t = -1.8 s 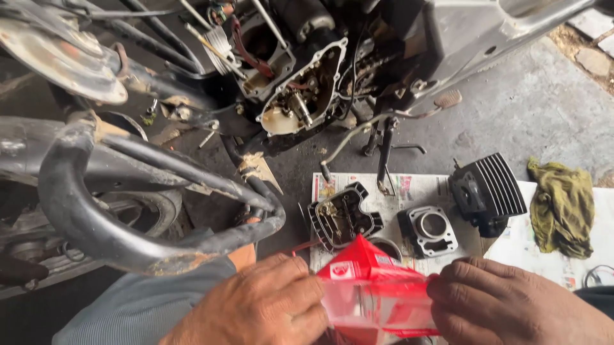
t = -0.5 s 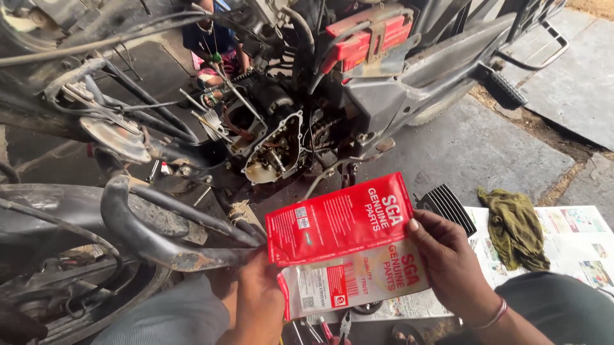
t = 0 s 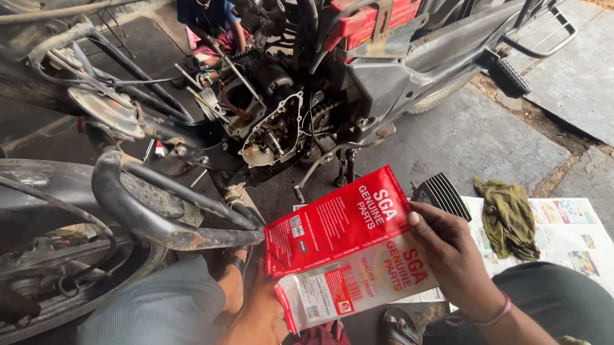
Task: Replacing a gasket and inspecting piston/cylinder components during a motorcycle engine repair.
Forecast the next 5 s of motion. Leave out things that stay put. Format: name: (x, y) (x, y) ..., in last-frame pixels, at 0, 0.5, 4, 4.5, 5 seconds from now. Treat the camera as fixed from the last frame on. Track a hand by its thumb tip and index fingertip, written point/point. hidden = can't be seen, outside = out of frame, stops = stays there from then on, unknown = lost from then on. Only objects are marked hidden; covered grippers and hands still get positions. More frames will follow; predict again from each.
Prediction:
red SGA parts packet: (350, 249) (330, 262) (476, 248) stops
yellow cylinder gasket: hidden hidden (305, 285) (315, 251) (288, 298)
left hand: (298, 260)/(301, 250) (295, 245)/(293, 227) (287, 283)/(287, 281) (266, 261)/(264, 257) (278, 300)/(278, 295)
right hand: (412, 220)/(401, 211) (383, 247)/(370, 243) unknown

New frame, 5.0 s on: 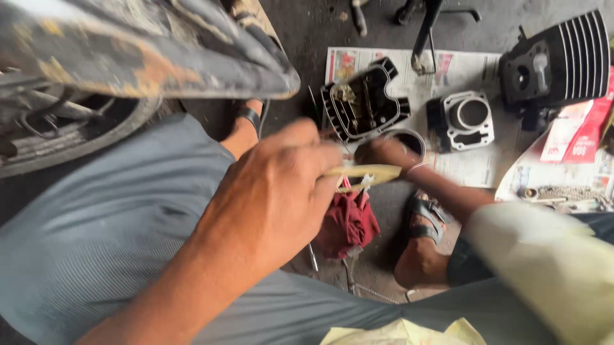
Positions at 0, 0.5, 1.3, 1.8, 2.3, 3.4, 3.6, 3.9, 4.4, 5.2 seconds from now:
yellow cylinder gasket: (363, 175) (47, 266) outside stops
small red and white sealant tube: hidden hidden hidden (344, 229) (339, 228) (332, 240) (329, 237) (329, 238) (335, 238) (333, 191)
small white tube cap: hidden hidden hidden hidden (366, 213) (359, 229) (360, 228) (359, 231) (378, 194) (409, 135)
left hand: (338, 173)/(337, 166) (35, 268)/(26, 242) (217, 252)/(200, 248) (329, 232)/(310, 203) (351, 237)/(355, 226) (338, 251)/(346, 218) (344, 247)/(345, 218) (347, 247)/(343, 217) (355, 247)/(340, 218) (346, 201)/(347, 174)
right hand: (362, 155)/(357, 153) (359, 145)/(356, 139) (419, 68)/(406, 62) (364, 194)/(369, 202) (371, 218)/(355, 196) (373, 225)/(367, 217) (367, 238)/(360, 228) (367, 239)/(364, 227) (366, 239)/(366, 233) (424, 129)/(413, 130)

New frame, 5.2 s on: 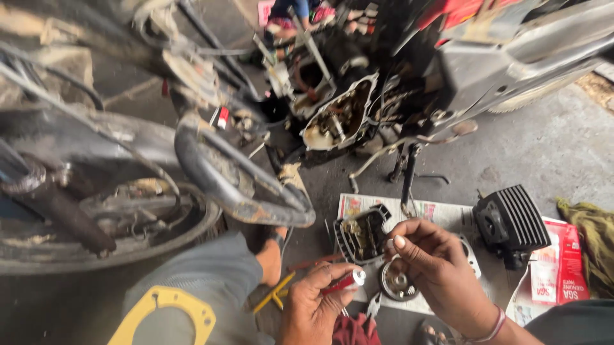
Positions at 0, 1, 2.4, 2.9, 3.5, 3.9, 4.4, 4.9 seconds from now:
small red and white sealant tube: (345, 281) (350, 243) (349, 243) (348, 244) (346, 239) (357, 249) (367, 257) (366, 260)
left hand: (354, 289)/(355, 270) (343, 251)/(348, 236) (339, 249)/(345, 244) (340, 250)/(345, 247) (344, 245)/(349, 243) (354, 253)/(360, 247) (363, 264)/(361, 253) (358, 263)/(362, 257)
right hand: (398, 242)/(393, 242) (383, 248)/(367, 238) (382, 254)/(366, 237) (382, 253)/(366, 238) (394, 237)/(381, 215) (388, 253)/(385, 214) (384, 267)/(375, 217) (379, 262)/(372, 220)

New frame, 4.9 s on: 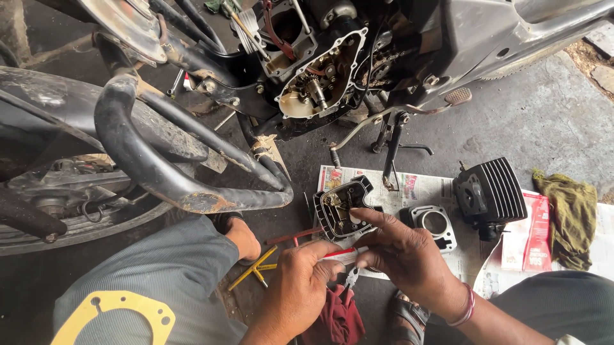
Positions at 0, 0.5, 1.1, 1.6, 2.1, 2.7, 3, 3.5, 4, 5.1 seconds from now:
yellow cylinder gasket: (115, 323) (115, 323) (115, 323) (115, 323) (115, 323) (115, 323) (115, 323) outside (149, 315) (311, 284)
small red and white sealant tube: (345, 256) (344, 252) (342, 251) (346, 254) (353, 247) (349, 242) (348, 248) (346, 258) (344, 266) (344, 266)
left hand: (336, 259)/(340, 252) (342, 257)/(342, 251) (339, 257)/(348, 253) (341, 259)/(342, 253) (344, 256)/(343, 247) (348, 256)/(346, 259) (336, 273)/(333, 251) (83, 297)/(47, 266) (133, 281)/(131, 275) (303, 280)/(305, 269)
right hand: (359, 258)/(354, 211) (372, 246)/(362, 212) (371, 254)/(365, 211) (363, 245)/(357, 217) (371, 247)/(364, 210) (366, 243)/(367, 206) (357, 248)/(350, 224) (356, 248)/(343, 235) (321, 248)/(326, 242) (332, 296)/(333, 282)

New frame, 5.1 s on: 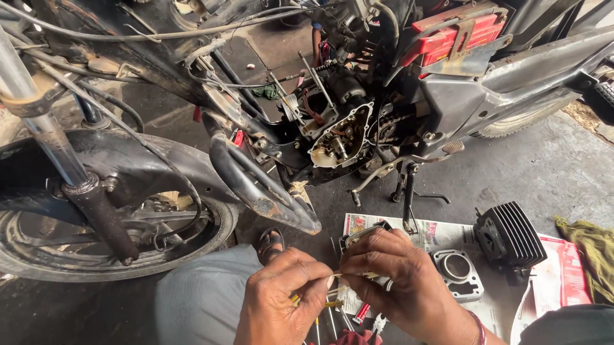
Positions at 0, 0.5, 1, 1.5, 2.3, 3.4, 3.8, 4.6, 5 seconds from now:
yellow cylinder gasket: (331, 280) (320, 277) (329, 269) (343, 265) (345, 267) (339, 250) (345, 257) (357, 269) (344, 270)
left hand: (326, 280)/(327, 271) (294, 268)/(295, 261) (292, 269)/(294, 261) (343, 269)/(339, 258) (306, 269)/(306, 260) (291, 269)/(287, 256) (342, 267)/(340, 253) (329, 270)/(328, 262) (314, 275)/(312, 263)
right hand: (345, 285)/(345, 272) (367, 257)/(364, 254) (365, 243)/(358, 237) (351, 269)/(348, 255) (373, 253)/(371, 247) (379, 224)/(371, 222) (357, 261)/(356, 252) (380, 259)/(381, 252) (368, 250)/(364, 238)

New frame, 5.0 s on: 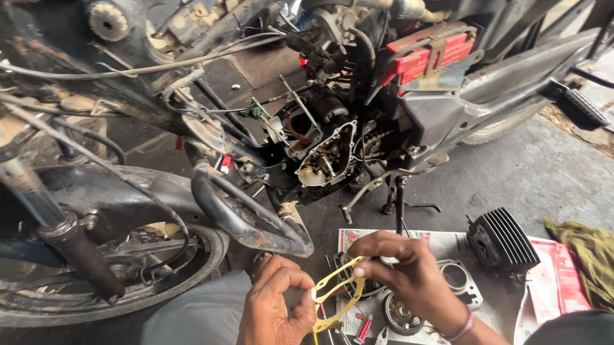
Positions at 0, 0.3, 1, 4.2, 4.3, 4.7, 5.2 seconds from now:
yellow cylinder gasket: (338, 292) (337, 283) (354, 269) hidden (378, 297) (354, 298) hidden
left hand: (308, 301)/(304, 289) (304, 295)/(301, 285) (331, 276)/(327, 258) unknown
right hand: (358, 270)/(354, 258) (379, 243)/(375, 242) (349, 270)/(351, 261) (462, 278)/(454, 261) (499, 313)/(470, 258) (393, 283)/(389, 278) (354, 296)/(349, 284)

